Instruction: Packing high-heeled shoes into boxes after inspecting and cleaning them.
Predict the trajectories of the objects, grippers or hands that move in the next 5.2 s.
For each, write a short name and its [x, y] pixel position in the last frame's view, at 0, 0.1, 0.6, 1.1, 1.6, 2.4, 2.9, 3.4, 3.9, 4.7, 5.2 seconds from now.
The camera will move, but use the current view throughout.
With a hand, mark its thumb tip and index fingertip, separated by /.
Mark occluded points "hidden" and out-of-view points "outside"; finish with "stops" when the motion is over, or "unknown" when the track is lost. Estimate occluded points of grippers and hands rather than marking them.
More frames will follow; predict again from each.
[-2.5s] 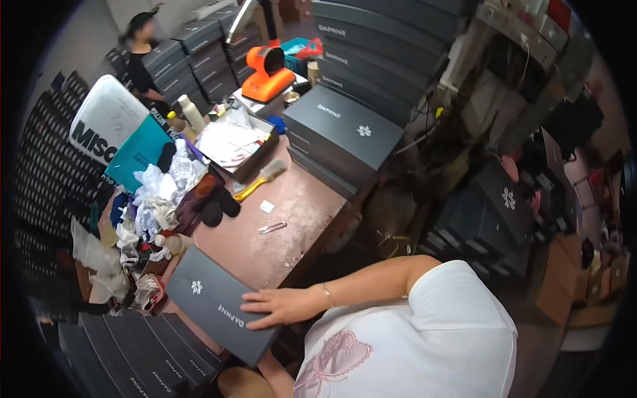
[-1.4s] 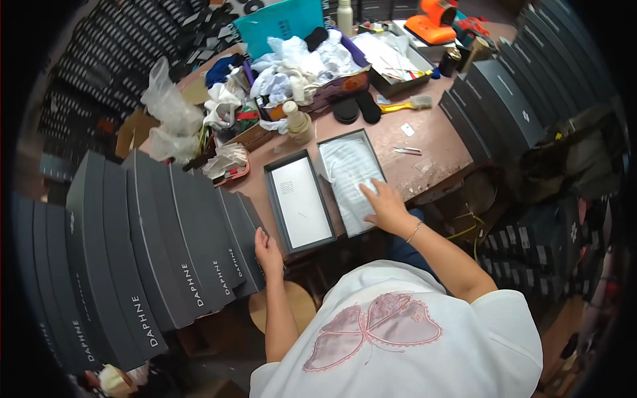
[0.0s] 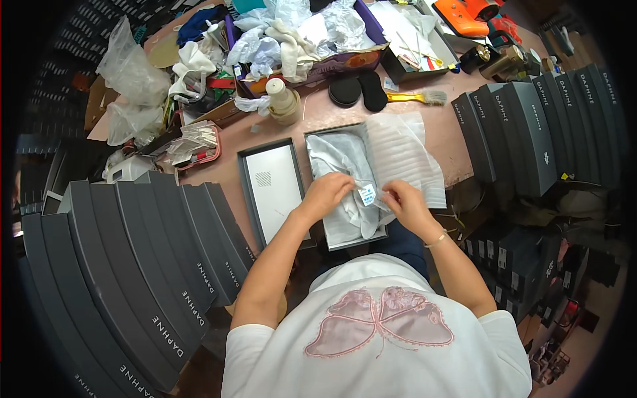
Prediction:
dark grey shoebox base: [345, 186] [345, 186] [345, 186] [345, 186] [345, 186] [345, 186] [345, 186] [343, 186] [359, 176] [345, 179] [345, 179]
white foam liner sheet: [401, 162] [401, 162] [401, 162] [401, 162] [401, 162] [372, 174] [369, 182] [342, 185] [360, 177] [348, 178] [348, 178]
bunch of tags and small packets: [365, 194] [360, 185] [338, 210] [334, 221] [337, 220] [337, 248] [359, 200] [338, 167] [355, 158] [348, 163] [343, 167]
white fabric shoe bag: [341, 174] [341, 174] [341, 174] [341, 174] [364, 174] [444, 150] stops
white fabric shoe bag: hidden hidden hidden hidden hidden hidden [331, 180] [340, 200] [364, 194] [326, 181] [314, 193]
black high-heeled shoe: hidden hidden hidden hidden hidden hidden hidden hidden hidden [324, 185] [313, 167]
left hand: [353, 187]/[350, 185] [351, 176]/[350, 177] [321, 195]/[333, 195] [321, 205]/[328, 195] [334, 221]/[336, 204] [333, 240]/[336, 225] [355, 187]/[350, 174] [324, 200]/[304, 182] [324, 188]/[327, 168] [346, 231]/[316, 198] [269, 206]/[294, 186]
right hand: [382, 199]/[388, 194] [375, 193]/[380, 189] [351, 210]/[351, 196] [351, 205]/[347, 198] [379, 152]/[369, 141] [353, 211]/[351, 202] [295, 289]/[287, 283] [374, 197]/[384, 169] [401, 179]/[397, 152] [338, 210]/[336, 189] [306, 275]/[294, 265]

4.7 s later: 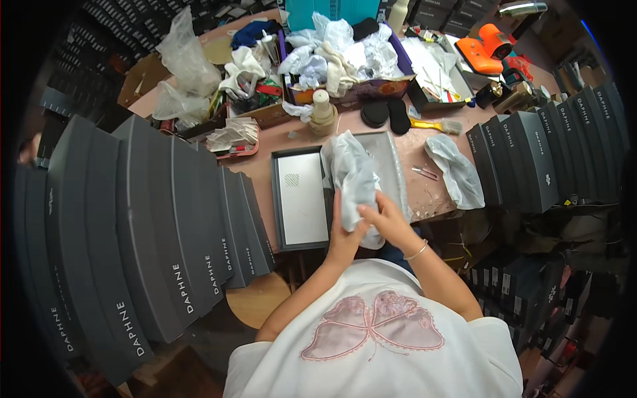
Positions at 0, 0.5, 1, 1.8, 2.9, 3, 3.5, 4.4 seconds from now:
white fabric shoe bag: [352, 184] [342, 192] [323, 236] [277, 191] stops
black high-heeled shoe: [352, 184] [345, 167] [361, 214] [346, 241] [342, 232] [339, 231] [339, 235] [342, 249]
crumpled white paper stuffing: hidden hidden hidden [351, 206] [368, 213] [363, 200] stops
white toe insert: hidden hidden hidden hidden [329, 210] [328, 207] [365, 183] [358, 179]
left hand: [369, 224]/[344, 196] [303, 195]/[325, 182] [266, 212]/[285, 205] [324, 207]/[358, 221] [313, 219]/[339, 218] [308, 217]/[338, 221] [302, 222]/[334, 223] [319, 202]/[330, 203]
right hand: [362, 206]/[361, 190] [330, 257]/[322, 244] [377, 221]/[379, 195] [357, 214]/[356, 196] [378, 211]/[379, 205] [367, 203]/[368, 191] [368, 208]/[367, 191] [321, 253]/[319, 234]

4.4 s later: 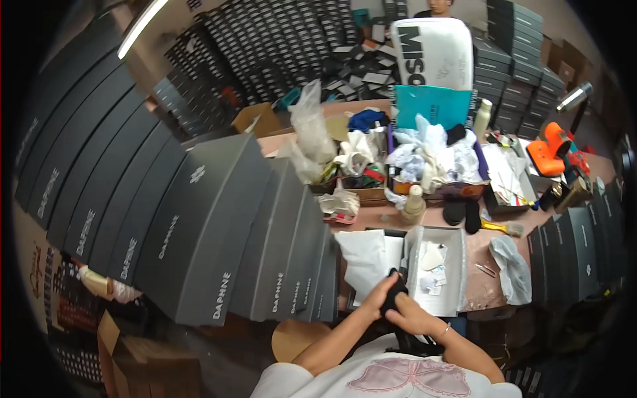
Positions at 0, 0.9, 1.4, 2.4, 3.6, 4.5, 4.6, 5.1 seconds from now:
black high-heeled shoe: [402, 313] [395, 299] [399, 308] [405, 308] [409, 300] [448, 287] [448, 290] [447, 252]
crumpled white paper stuffing: [428, 284] [428, 284] [429, 263] [397, 297] [406, 287] [440, 278] [434, 284] [440, 237]
white toe insert: [431, 259] [433, 251] [401, 284] hidden hidden hidden hidden hidden
left hand: [396, 271]/[404, 275] [378, 285]/[397, 292] [391, 293]/[403, 303] [399, 297]/[402, 302] [403, 289]/[401, 276] [445, 276]/[442, 268] [448, 290]/[448, 286] [443, 250]/[452, 258]
right hand: [386, 310]/[388, 297] [431, 259]/[431, 252] [424, 266]/[426, 259] [412, 288]/[406, 263] [412, 297]/[419, 268] [459, 270]/[462, 244] [479, 256]/[472, 244] [507, 233]/[507, 227]

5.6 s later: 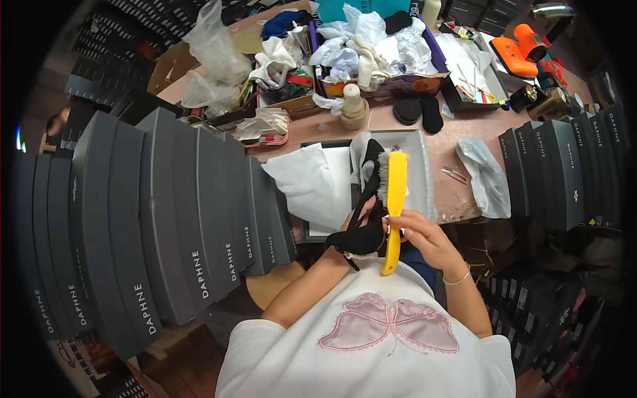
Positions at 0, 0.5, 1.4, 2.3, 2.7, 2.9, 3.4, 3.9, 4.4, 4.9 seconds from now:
black high-heeled shoe: [362, 204] [354, 199] [340, 217] [352, 220] [368, 215] [349, 221] [360, 221] [348, 179] [387, 209] [399, 218]
yellow-handled brush: [394, 207] [369, 252] [403, 164] [431, 163] [355, 249] [431, 172] [465, 157] [435, 182] stops
crumpled white paper stuffing: [367, 171] [358, 171] [352, 200] hidden hidden hidden hidden [353, 148] [388, 192] [405, 206]
left hand: [373, 199]/[395, 202] [360, 206]/[368, 221] [340, 232]/[321, 197] [318, 215]/[349, 212] [334, 222]/[356, 217] [330, 245]/[342, 225] [339, 252]/[347, 229] [330, 196]/[351, 181] [369, 231]/[387, 248] [383, 251]/[383, 239]
right hand: [402, 233]/[391, 216] [416, 246]/[406, 228] [434, 168]/[429, 145] [411, 202]/[403, 186] [417, 235]/[413, 209] [434, 208]/[432, 183] [463, 175]/[465, 157] [385, 236]/[380, 206] [404, 235]/[407, 222] [399, 252]/[406, 240]

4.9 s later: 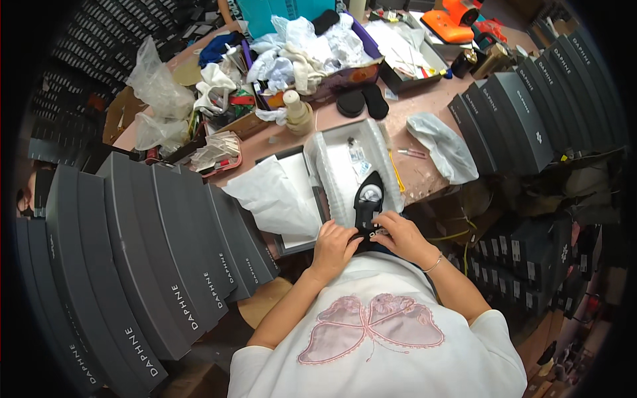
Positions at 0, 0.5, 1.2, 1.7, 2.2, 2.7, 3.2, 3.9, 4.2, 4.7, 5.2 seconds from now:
white fabric shoe bag: [444, 147] [444, 147] [444, 147] [444, 147] [444, 147] [444, 147] [433, 148] [361, 185] [358, 158] [370, 186] [374, 158]
black high-heeled shoe: [368, 207] [368, 211] [368, 208] [395, 198] [370, 201] [284, 207] [281, 194] stops
black high-heeled shoe: hidden hidden hidden hidden hidden hidden [432, 148] [355, 229] [350, 203] [380, 167] [406, 135]
crumpled white paper stuffing: [370, 194] [371, 194] [370, 194] [344, 193] [315, 193] [283, 193] [279, 181] stops
left hand: [359, 242]/[357, 230] [362, 245]/[365, 251] [367, 238]/[360, 235] [318, 195]/[322, 189] [307, 204]/[324, 202] [242, 218]/[259, 205] [309, 198]/[307, 185] [353, 200]/[360, 198] [344, 177]/[347, 171] [339, 177]/[353, 171] [343, 187]/[348, 181]
right hand: [375, 239]/[379, 226] [374, 245]/[375, 244] [380, 241]/[387, 240] [408, 213]/[400, 210] [433, 195]/[412, 195] [308, 243]/[305, 221] [447, 149]/[449, 133] [379, 179]/[384, 183] [388, 232]/[387, 222] [386, 236]/[390, 212] [427, 162]/[433, 151]

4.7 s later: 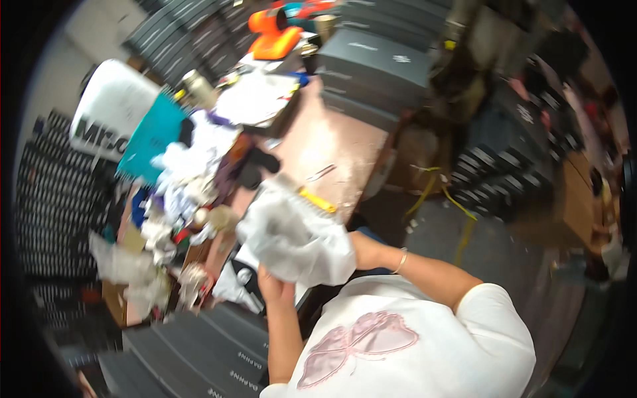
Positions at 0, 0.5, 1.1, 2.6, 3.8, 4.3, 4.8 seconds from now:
white fabric shoe bag: [294, 237] [263, 222] [263, 237] stops
black high-heeled shoe: [293, 215] [293, 173] [314, 265] [284, 284] [309, 294] [311, 287] [313, 267]
crumpled white paper stuffing: hidden [331, 173] [298, 232] [292, 231] stops
white toe insert: hidden hidden hidden [264, 278] [264, 221] [264, 221] [272, 212]
left hand: [264, 252]/[272, 238] [259, 265]/[263, 256] [286, 250]/[313, 244] [262, 293]/[282, 272] [249, 284]/[261, 274] [257, 265]/[265, 254] [283, 270]/[304, 252]
right hand: [330, 265]/[321, 245] [324, 179]/[325, 163] [294, 240]/[278, 229] [291, 239]/[286, 234] [271, 305]/[281, 296] [281, 301]/[293, 286] [280, 212]/[276, 211]

